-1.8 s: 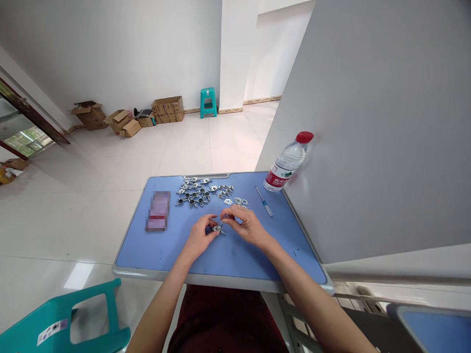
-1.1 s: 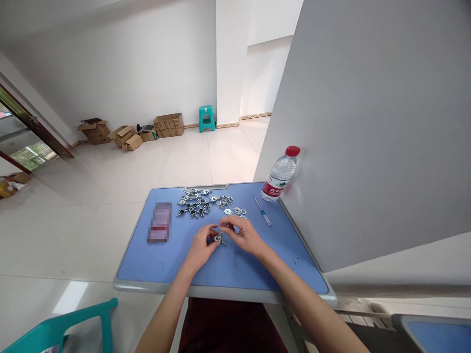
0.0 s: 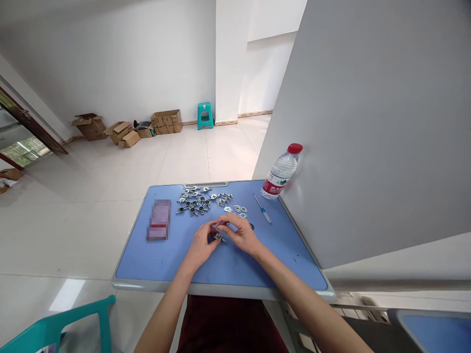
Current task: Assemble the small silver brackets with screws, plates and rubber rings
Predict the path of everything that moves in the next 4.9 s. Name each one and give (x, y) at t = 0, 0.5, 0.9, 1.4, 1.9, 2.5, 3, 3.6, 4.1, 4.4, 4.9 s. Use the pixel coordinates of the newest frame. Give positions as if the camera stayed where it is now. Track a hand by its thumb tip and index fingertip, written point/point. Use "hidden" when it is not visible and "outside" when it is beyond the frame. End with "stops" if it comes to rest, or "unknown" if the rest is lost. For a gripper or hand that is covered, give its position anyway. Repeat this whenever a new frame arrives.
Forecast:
assembled silver bracket: (218, 236) (216, 237) (218, 236) (218, 236) (217, 237) (171, 192) (175, 193) (179, 194) stops
thin metal driver tool: (219, 230) (218, 231) (217, 231) (217, 231) (217, 230) (227, 217) (228, 216) (230, 215) (231, 215) (231, 214) (240, 218)
silver bracket with black center: hidden hidden hidden hidden hidden hidden hidden (190, 207) (207, 232) (211, 234) (210, 236)
left hand: (218, 240)/(218, 223) (218, 238)/(220, 227) (218, 239)/(219, 226) (217, 239)/(219, 225) (216, 241)/(219, 227) (174, 190)/(172, 186) unknown
right hand: (219, 225)/(216, 227) (216, 230)/(211, 233) (217, 227)/(211, 229) (216, 226)/(214, 230) (219, 222)/(217, 221) (232, 208)/(231, 206) (235, 206)/(233, 204) (236, 205)/(235, 203) (237, 204)/(236, 203) stops

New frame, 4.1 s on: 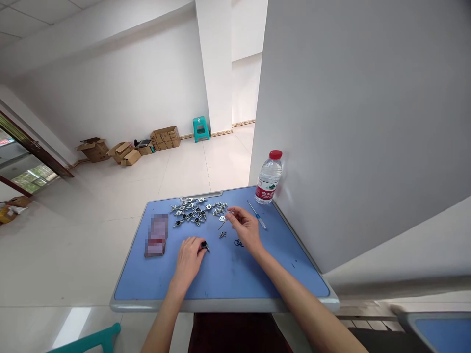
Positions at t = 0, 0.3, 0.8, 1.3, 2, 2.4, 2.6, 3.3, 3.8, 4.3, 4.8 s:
thin metal driver tool: (222, 225) (223, 224) (232, 227) hidden hidden hidden hidden hidden hidden hidden hidden
silver bracket with black center: (204, 244) (207, 246) (207, 248) (210, 249) (212, 251) stops
small silver bracket piece: hidden hidden hidden hidden hidden hidden hidden hidden (226, 210) (226, 210) (216, 250)
left hand: (202, 248)/(206, 243) (202, 252)/(208, 238) (207, 252)/(211, 243) (212, 252)/(211, 240) (207, 256)/(216, 245) (209, 254)/(215, 245) (210, 253)/(215, 245) (210, 253)/(216, 246) (209, 255)/(215, 246) (209, 254)/(215, 248) (212, 255)/(215, 252)
right hand: (227, 213)/(227, 213) (228, 212)/(228, 211) (231, 212)/(229, 211) (238, 210)/(235, 209) (238, 210)/(234, 209) (238, 213)/(234, 212) (238, 216)/(237, 219) (235, 220)/(233, 221) (224, 214)/(226, 215) (227, 211)/(226, 215) (222, 250)/(224, 257)

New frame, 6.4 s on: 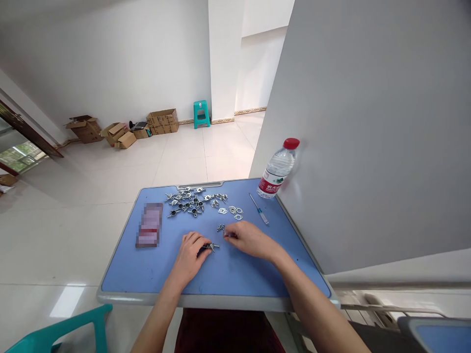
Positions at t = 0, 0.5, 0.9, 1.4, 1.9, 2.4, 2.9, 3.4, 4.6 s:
black rubber ring: hidden (246, 230) (246, 230) (245, 227) (233, 228) (214, 249) (214, 249) hidden hidden
left hand: (209, 248)/(212, 247) (207, 250)/(212, 243) (205, 249)/(211, 243) (206, 248)/(211, 243) (206, 248)/(211, 243) (206, 249)/(212, 248) (206, 249)/(212, 248) (206, 250)/(211, 246) (199, 245)/(208, 241)
right hand: (229, 236)/(229, 244) (245, 213)/(242, 216) (248, 226)/(247, 226) (248, 223)/(249, 228) (236, 226)/(236, 231) (216, 247)/(218, 252) (218, 245)/(219, 251) (215, 232)/(214, 235) (231, 210)/(228, 208)

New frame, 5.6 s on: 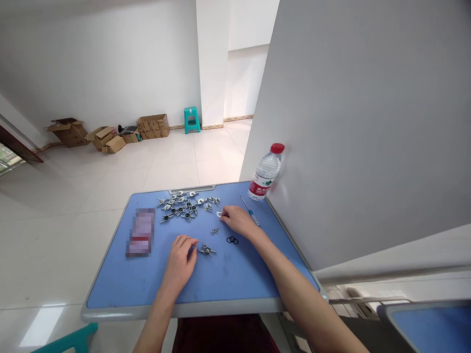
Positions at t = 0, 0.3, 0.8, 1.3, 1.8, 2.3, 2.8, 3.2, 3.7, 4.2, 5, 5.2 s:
thin metal driver tool: hidden hidden hidden (204, 240) (210, 247) (221, 248) (216, 244) hidden hidden hidden hidden hidden
flat silver cover plate: (220, 214) (228, 211) (225, 214) (201, 243) (206, 248) (214, 250) (213, 245) (210, 248) stops
left hand: (193, 247)/(200, 245) (192, 247)/(200, 245) (193, 247)/(200, 244) (200, 247)/(202, 251) (203, 251)/(204, 262) (198, 255)/(206, 248) (201, 257)/(210, 249) (207, 255)/(210, 248) (209, 253)/(211, 249) stops
right hand: (223, 217)/(223, 218) (228, 215)/(226, 214) (228, 219)/(227, 220) (200, 243)/(202, 246) (211, 247)/(212, 254) (221, 252)/(221, 260) (217, 248)/(219, 254) (213, 247)/(216, 250) (222, 251)/(221, 253) (221, 251)/(221, 256) (225, 239)/(225, 244) (230, 227)/(231, 232)

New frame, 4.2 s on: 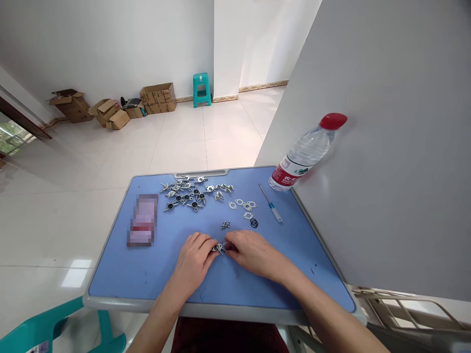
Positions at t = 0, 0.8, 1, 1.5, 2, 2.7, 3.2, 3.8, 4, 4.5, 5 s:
small silver screw: hidden hidden hidden hidden (228, 223) (223, 240) (221, 246) (221, 246) (220, 246) (220, 247) hidden
right hand: (231, 249)/(231, 255) (237, 236)/(236, 242) (244, 223)/(244, 229) (240, 223)/(236, 227) (232, 227)/(231, 228) (226, 239)/(224, 244) (225, 244)/(225, 252) (228, 243)/(223, 249) (227, 243)/(222, 249) (226, 245)/(224, 254) (228, 224)/(226, 235)

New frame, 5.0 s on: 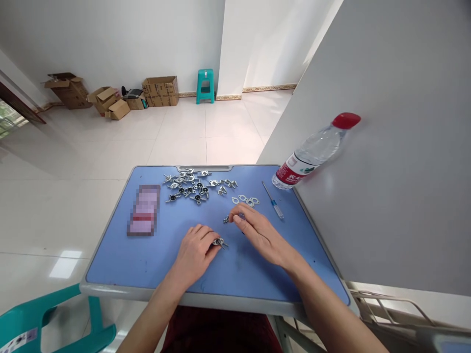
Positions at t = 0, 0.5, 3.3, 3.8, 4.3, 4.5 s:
right hand: (235, 215)/(232, 227) (228, 223)/(227, 233) unknown

